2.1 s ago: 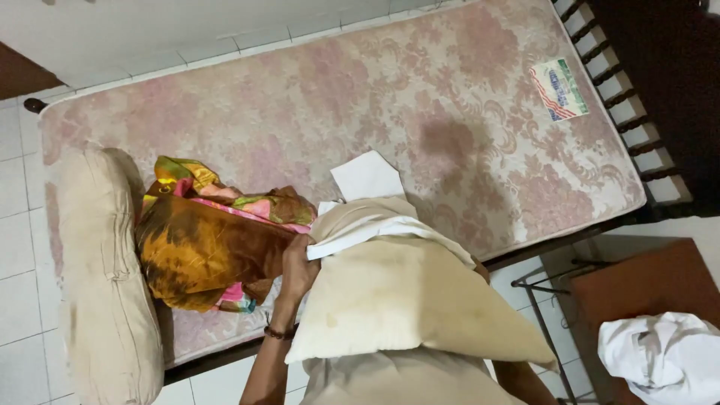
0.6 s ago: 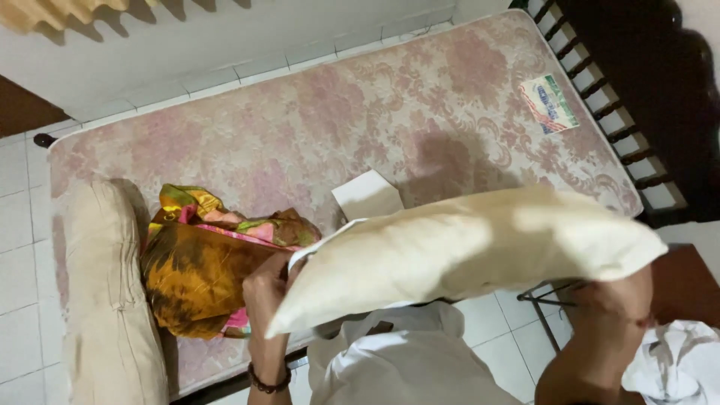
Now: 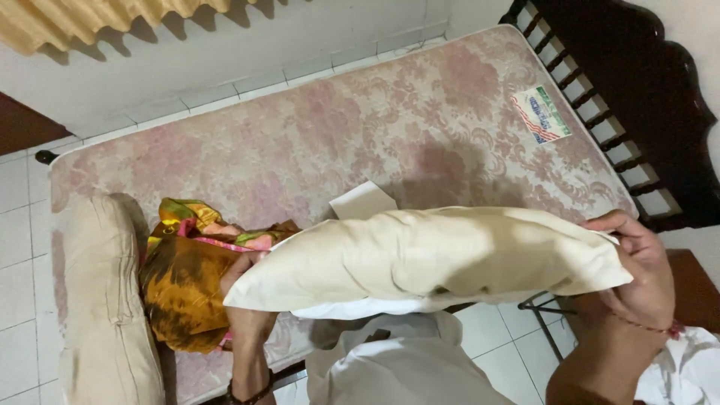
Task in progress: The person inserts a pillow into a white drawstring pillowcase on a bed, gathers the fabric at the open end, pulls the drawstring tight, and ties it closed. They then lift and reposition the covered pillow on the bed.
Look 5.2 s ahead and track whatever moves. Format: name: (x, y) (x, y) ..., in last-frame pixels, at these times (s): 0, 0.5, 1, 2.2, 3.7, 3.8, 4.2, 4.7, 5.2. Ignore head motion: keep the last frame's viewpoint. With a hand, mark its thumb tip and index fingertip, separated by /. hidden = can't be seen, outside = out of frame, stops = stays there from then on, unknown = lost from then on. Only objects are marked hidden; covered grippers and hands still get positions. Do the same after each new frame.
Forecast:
cream pillow: (428, 259) (423, 254) (429, 257) (422, 226) hidden hidden hidden hidden hidden
white pillowcase: (366, 307) (378, 302) (429, 294) (424, 273) (413, 288) (410, 284) (405, 279) (415, 243) (433, 232)
left hand: (287, 270)/(291, 271) (276, 269)/(282, 274) (265, 271)/(267, 272) (351, 331)/(347, 321) (305, 300)/(305, 290) (303, 276)/(302, 267) (296, 245)/(298, 237) (345, 261)/(340, 243) (360, 259)/(358, 248)
right hand: (609, 229)/(603, 219) (624, 211)/(620, 212) (628, 203)/(628, 206) (540, 223)/(525, 195) (525, 258)/(521, 245) (518, 254)/(515, 243) (504, 260)/(494, 260) (513, 247)/(506, 240) (461, 269)/(466, 257)

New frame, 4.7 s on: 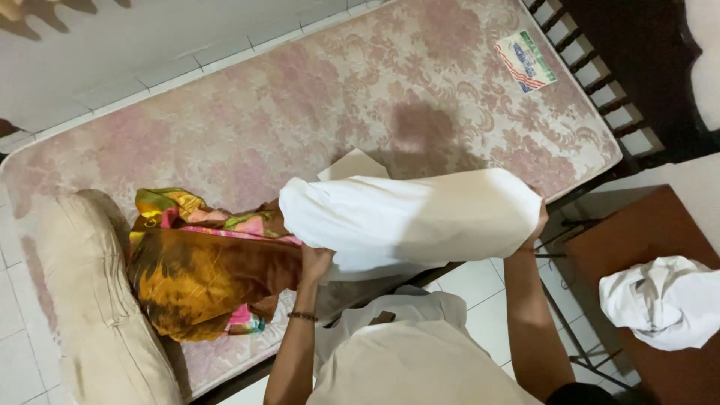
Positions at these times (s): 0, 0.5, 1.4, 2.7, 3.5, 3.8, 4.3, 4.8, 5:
white pillowcase: (411, 219) (426, 206) (450, 150) (436, 124) (432, 124) (454, 119) stops
white drawstring bolster cover: (354, 169) (354, 169) (354, 169) (354, 169) (354, 169) (354, 169) (372, 180) (391, 210) (384, 247)
left hand: (340, 243)/(333, 225) (354, 239)/(351, 228) (384, 149)/(390, 161) (425, 215)/(415, 222) (411, 218)/(409, 219) (383, 237)/(374, 235) (388, 229)/(382, 237) (413, 270)/(416, 266) (364, 262)/(381, 259)
right hand: (509, 216)/(501, 209) (455, 240)/(459, 227) (519, 102)/(512, 116) (515, 163)/(515, 173) (503, 180)/(498, 191) (491, 208)/(493, 213) (454, 218)/(451, 220) (411, 227)/(407, 233) (418, 240)/(417, 245)

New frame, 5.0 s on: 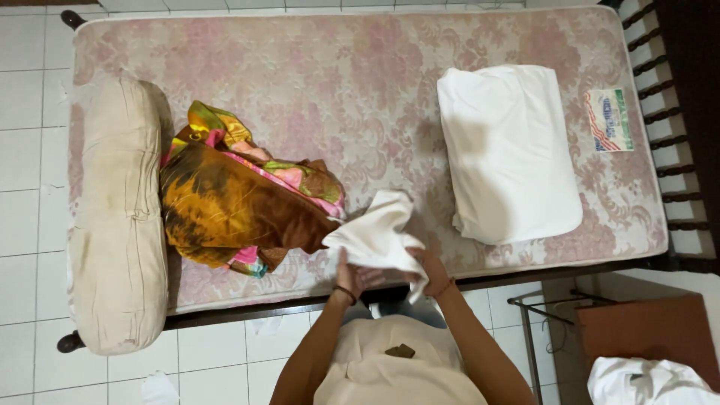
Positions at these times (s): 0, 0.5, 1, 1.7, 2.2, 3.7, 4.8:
white drawstring bolster cover: (377, 239) (346, 249) (326, 306) (202, 305) (141, 318) outside outside
long beige bolster: (119, 216) (119, 216) (119, 216) (119, 216) (119, 216) (92, 189) (60, 223)
left hand: (354, 246)/(371, 249) (342, 257)/(351, 251) (342, 313)/(339, 289) (224, 319)/(233, 299) (150, 289)/(209, 279) outside outside
right hand: (412, 246)/(409, 250) (405, 277)/(411, 263) (347, 290)/(350, 290) (265, 285)/(259, 272) (203, 286)/(195, 292) (140, 252)/(150, 243) (173, 245)/(178, 239)

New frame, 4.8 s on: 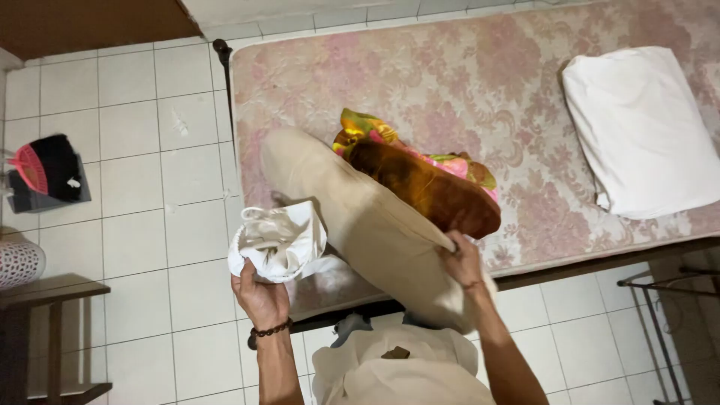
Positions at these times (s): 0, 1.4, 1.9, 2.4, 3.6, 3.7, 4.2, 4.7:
white drawstring bolster cover: (278, 241) (362, 244) (429, 261) (438, 251) (454, 250) (466, 243) (443, 243) (431, 254)
long beige bolster: (371, 231) (327, 282) stops
left hand: (249, 259)/(247, 239) (352, 259)/(333, 228) (399, 240)/(421, 203) (401, 202)/(418, 184) (438, 253)/(449, 206) (425, 255)/(440, 213) (421, 248)/(428, 203) (402, 226)/(400, 209)
right hand: (438, 245)/(443, 240) (383, 228)/(372, 211) (436, 243)/(425, 210) (483, 249)/(466, 214) (466, 246)/(453, 209) (479, 227)/(477, 199) (489, 211)/(479, 185) (467, 239)/(450, 211)

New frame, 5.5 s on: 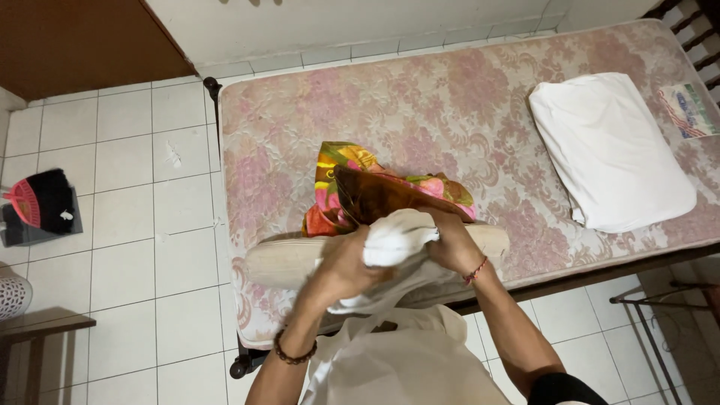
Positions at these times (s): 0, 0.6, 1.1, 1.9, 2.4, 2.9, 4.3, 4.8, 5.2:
white drawstring bolster cover: (396, 253) (396, 273) (373, 253) (384, 282) (376, 259) (350, 294) (201, 292) (266, 241) (318, 243)
long beige bolster: (309, 263) (309, 263) (309, 263) (309, 263) (309, 263) (309, 263) (379, 243) (398, 233) (446, 254)
left hand: (387, 260)/(380, 235) (370, 264)/(382, 252) (367, 272)/(367, 257) (376, 287)/(376, 287) (380, 293)/(366, 276) (342, 294)/(345, 286) (191, 310)/(189, 292) (240, 277)/(256, 252) (347, 258)/(355, 228)
right hand: (419, 243)/(402, 225) (434, 210)/(412, 225) (409, 277)/(400, 258) (403, 263)/(396, 250) (391, 257)/(390, 232) (378, 286)/(361, 248) (318, 267)/(310, 236) (401, 264)/(399, 215) (431, 283)/(428, 233)

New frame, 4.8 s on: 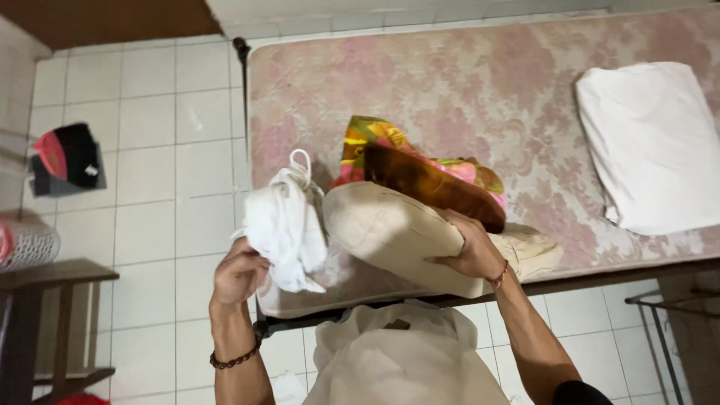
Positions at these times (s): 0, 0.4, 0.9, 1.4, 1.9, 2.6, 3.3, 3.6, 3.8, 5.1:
white drawstring bolster cover: (286, 227) (342, 241) (379, 244) (391, 251) (387, 263) (397, 269) (378, 263) (378, 245) (391, 242) (388, 227)
long beige bolster: (433, 245) (494, 273) (523, 287) (680, 362) (592, 323) (581, 295) (551, 270) (536, 235) (544, 232) (517, 233)
left hand: (259, 263)/(276, 238) (371, 257)/(381, 227) (421, 278)/(430, 231) (439, 280)/(446, 243) (419, 273)/(406, 240) (432, 304)/(425, 269) (394, 260)/(379, 238) (385, 218)/(362, 228) (416, 230)/(393, 231) (406, 235)/(373, 213)
right hand: (424, 262)/(426, 211) (453, 283)/(455, 232) (472, 289)/(480, 238) (457, 236)/(447, 221) (466, 264)/(479, 266) (433, 246)/(421, 238) (454, 212)/(451, 197) (431, 245)/(436, 231) (424, 246)/(431, 225) (415, 262)/(416, 246)

